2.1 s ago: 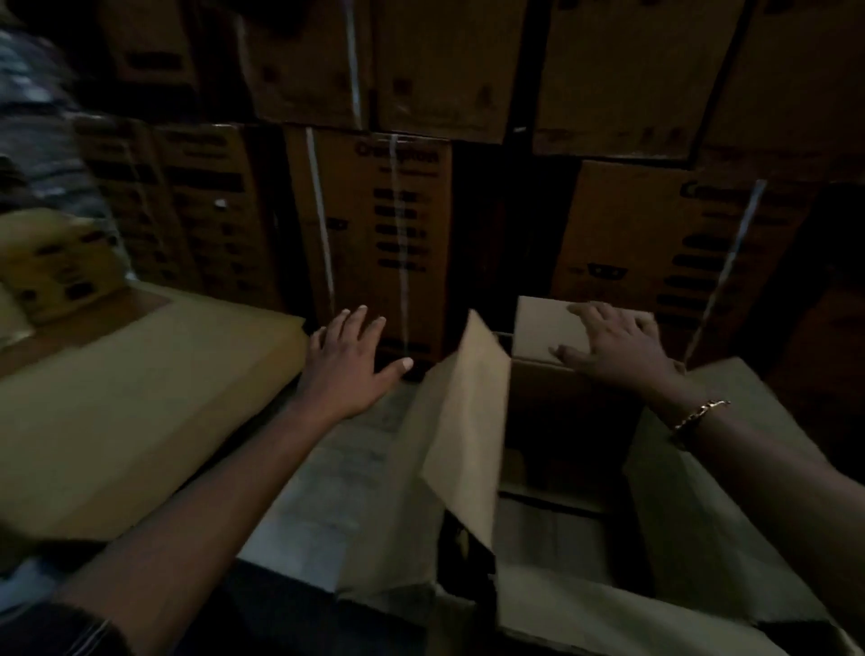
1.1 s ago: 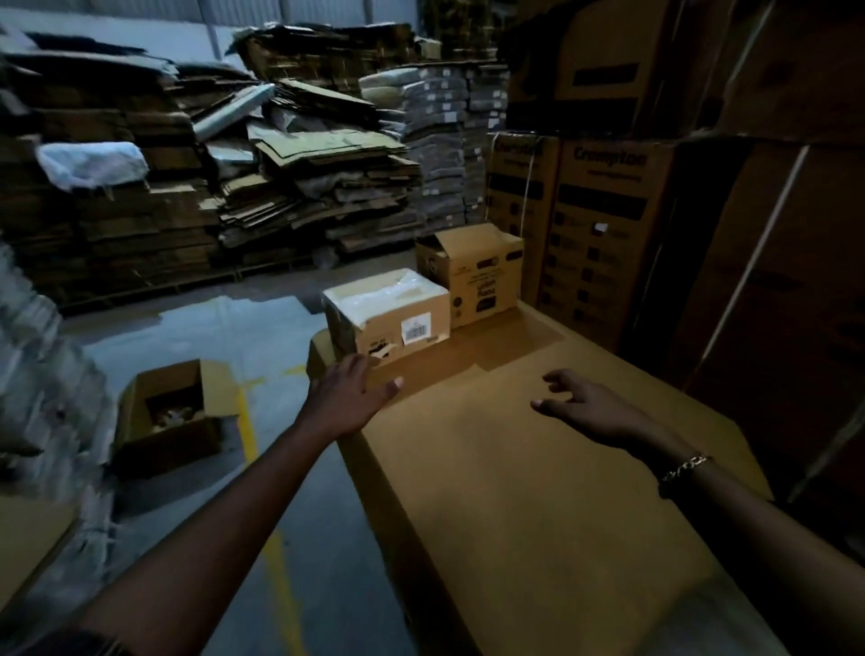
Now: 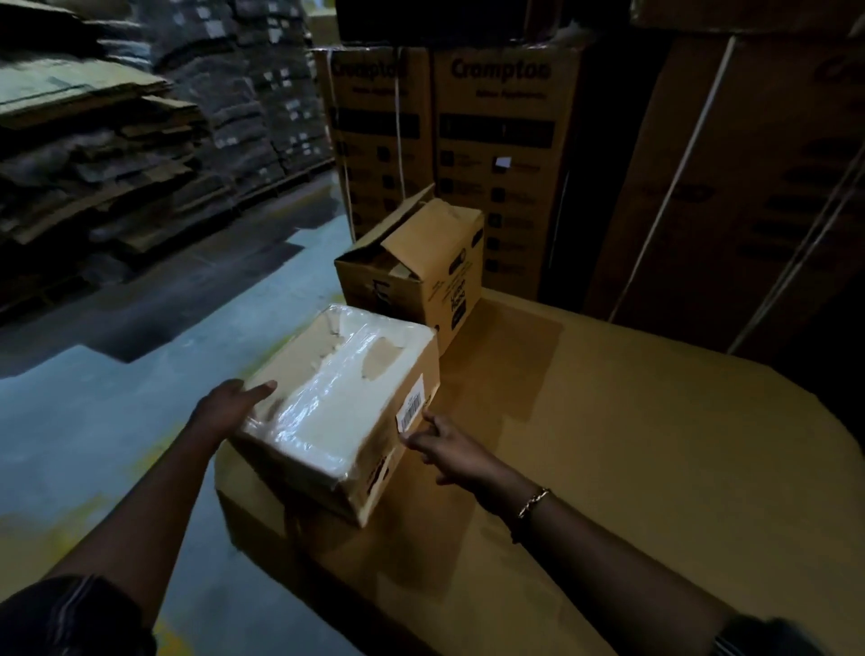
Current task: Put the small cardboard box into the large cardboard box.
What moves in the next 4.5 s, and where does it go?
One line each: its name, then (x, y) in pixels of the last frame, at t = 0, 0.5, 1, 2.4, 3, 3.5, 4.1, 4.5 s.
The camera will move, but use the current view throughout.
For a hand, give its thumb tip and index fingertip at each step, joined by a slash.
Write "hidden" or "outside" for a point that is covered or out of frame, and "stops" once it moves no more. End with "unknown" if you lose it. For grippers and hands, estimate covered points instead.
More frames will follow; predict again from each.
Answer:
white taped cardboard box: (341, 406) (474, 449) (631, 429) (647, 503) outside hidden hidden hidden
left hand: (283, 376)/(252, 394) (434, 452)/(413, 454) (605, 521)/(594, 495) (644, 526)/(595, 503) outside unknown
right hand: (404, 429)/(422, 407) (526, 434)/(533, 430) (817, 546)/(811, 514) (773, 554)/(761, 549) outside unknown

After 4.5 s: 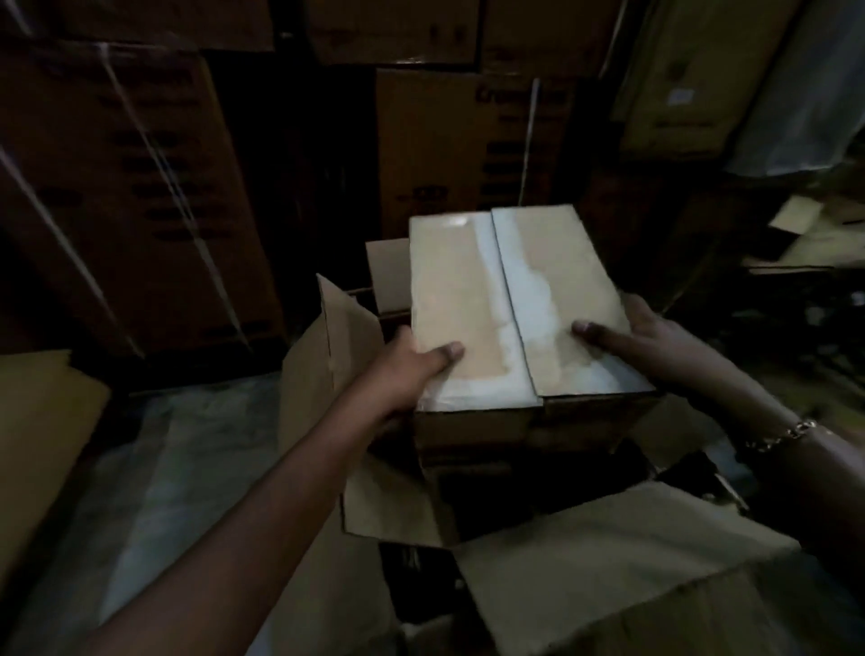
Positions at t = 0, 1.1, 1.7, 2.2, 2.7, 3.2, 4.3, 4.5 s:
white taped cardboard box: (524, 325) (490, 429) (507, 422) (502, 416) (516, 410) (519, 410) (495, 411) (493, 409)
left hand: (472, 344)/(437, 337) (493, 469)/(449, 430) (432, 425)/(418, 402) (419, 421)/(406, 398) (452, 448)/(423, 401) (486, 467)/(463, 416) (485, 489)/(455, 464) (485, 485)/(456, 455)
right hand: (572, 321)/(602, 292) (494, 447)/(491, 399) (568, 401)/(558, 350) (550, 394)/(540, 382) (562, 446)/(592, 456) (580, 454)/(578, 452) (501, 458)/(499, 433) (476, 437)/(475, 392)

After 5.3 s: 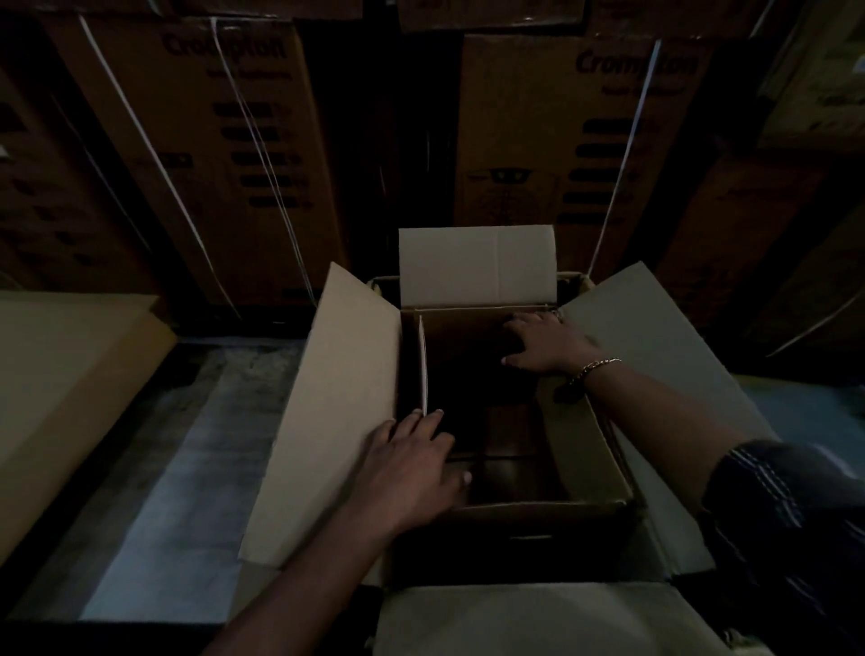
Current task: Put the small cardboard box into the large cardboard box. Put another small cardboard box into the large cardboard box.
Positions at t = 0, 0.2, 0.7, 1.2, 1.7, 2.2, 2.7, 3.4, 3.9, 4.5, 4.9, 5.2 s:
left hand: (468, 471)/(453, 435) (469, 472)/(457, 434) (475, 483)/(461, 432) (309, 394)/(279, 303) outside unknown
right hand: (502, 361)/(505, 321) (518, 359)/(521, 337) (568, 400)/(567, 373) (486, 381)/(495, 315) outside outside outside outside outside outside outside outside

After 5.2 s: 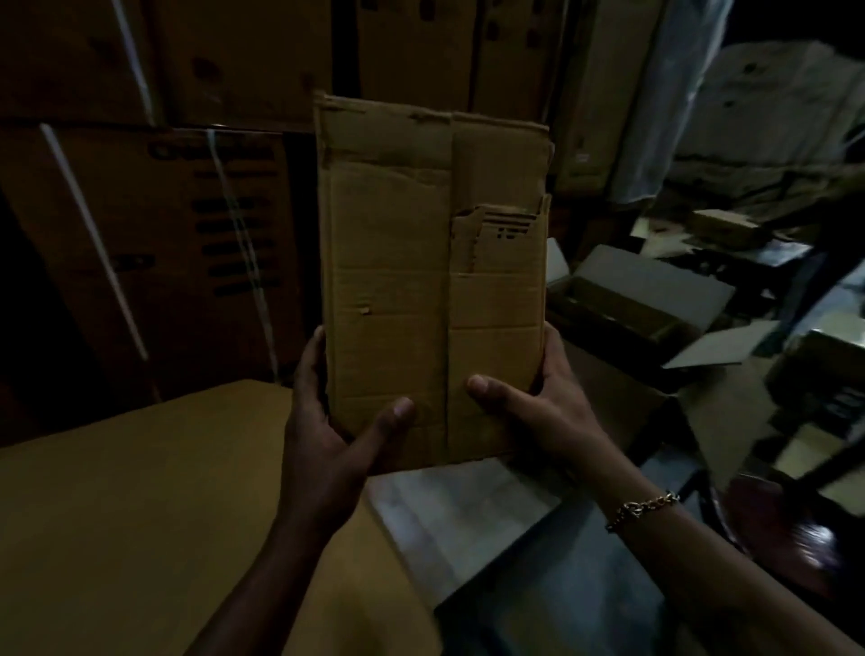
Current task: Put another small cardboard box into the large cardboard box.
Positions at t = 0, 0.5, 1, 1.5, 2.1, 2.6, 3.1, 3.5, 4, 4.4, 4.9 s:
small yellow-brown printed cardboard box: (432, 284) (664, 182) (696, 163) (637, 218) (632, 245) (607, 301) (589, 319) (593, 325) (593, 327) (603, 321) (606, 333)
left hand: (404, 409)/(320, 324) (648, 243)/(580, 200) (715, 198)/(655, 175) (663, 215)/(629, 216) (673, 236)/(644, 237) (645, 276)/(610, 289) (641, 320)/(606, 310) (609, 317)/(587, 302) (614, 334)/(589, 320) (615, 328)/(591, 322) (673, 339)/(625, 353)
right hand: (478, 382)/(524, 302) (711, 240)/(737, 203) (758, 175)/(761, 160) (692, 193)/(679, 196) (703, 214)/(665, 223) (657, 261)/(636, 271) (641, 304)/(620, 299) (641, 296)/(628, 285) (652, 303)/(633, 300) (655, 292)/(672, 301) (687, 333)/(656, 337)

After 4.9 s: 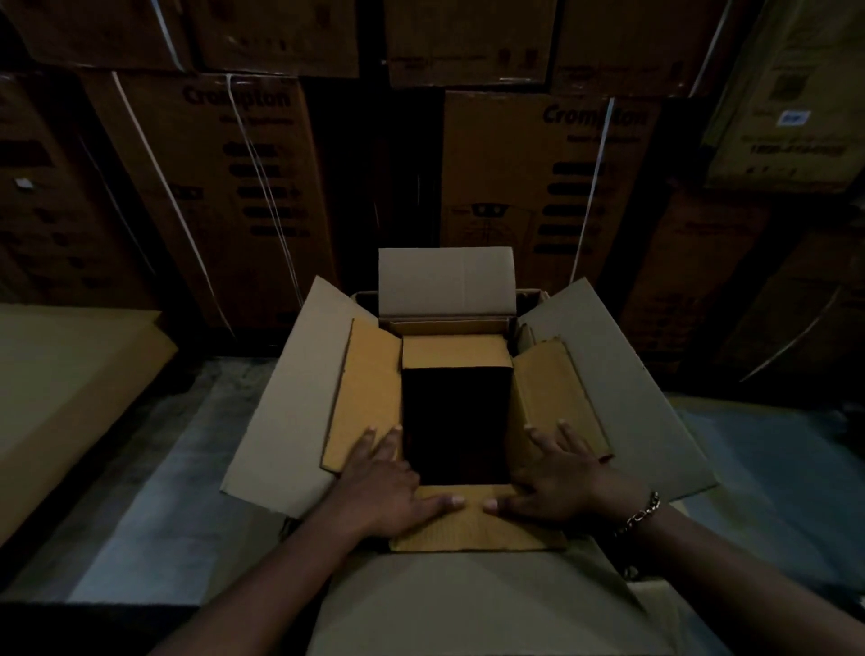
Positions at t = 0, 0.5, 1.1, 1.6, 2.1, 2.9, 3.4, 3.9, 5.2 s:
small yellow-brown printed cardboard box: (462, 426) (461, 405) (459, 402) (459, 397) (458, 425) (455, 424) (457, 408) stops
left hand: (461, 501)/(424, 474) (443, 409)/(429, 358) (422, 375)/(418, 322) (418, 373)/(415, 322) (416, 382)/(415, 330) (432, 463)/(409, 407) (433, 435)/(410, 380) (411, 319)/(393, 322) (413, 323)/(380, 303)
right hand: (488, 508)/(504, 479) (476, 428)/(471, 386) (470, 388)/(480, 325) (479, 422)/(481, 400) (448, 476)/(483, 480) (485, 493)/(504, 439) (479, 426)/(493, 373) (483, 317)/(502, 320) (485, 389)/(496, 380)

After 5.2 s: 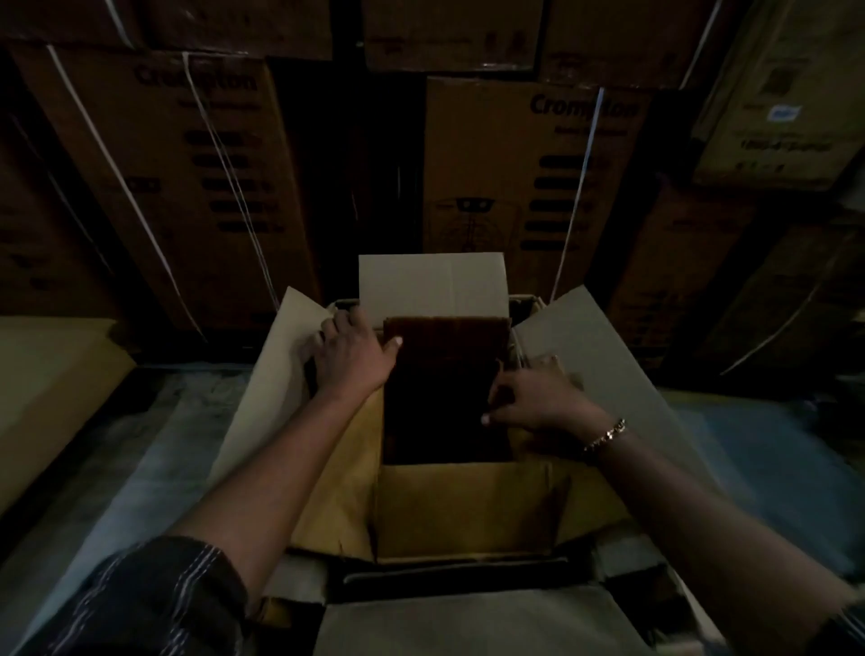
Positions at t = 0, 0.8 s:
small yellow-brown printed cardboard box: (453, 440) (452, 482)
left hand: (399, 341)/(361, 317) (384, 549)/(346, 457)
right hand: (482, 417)/(494, 404) (547, 537)/(541, 427)

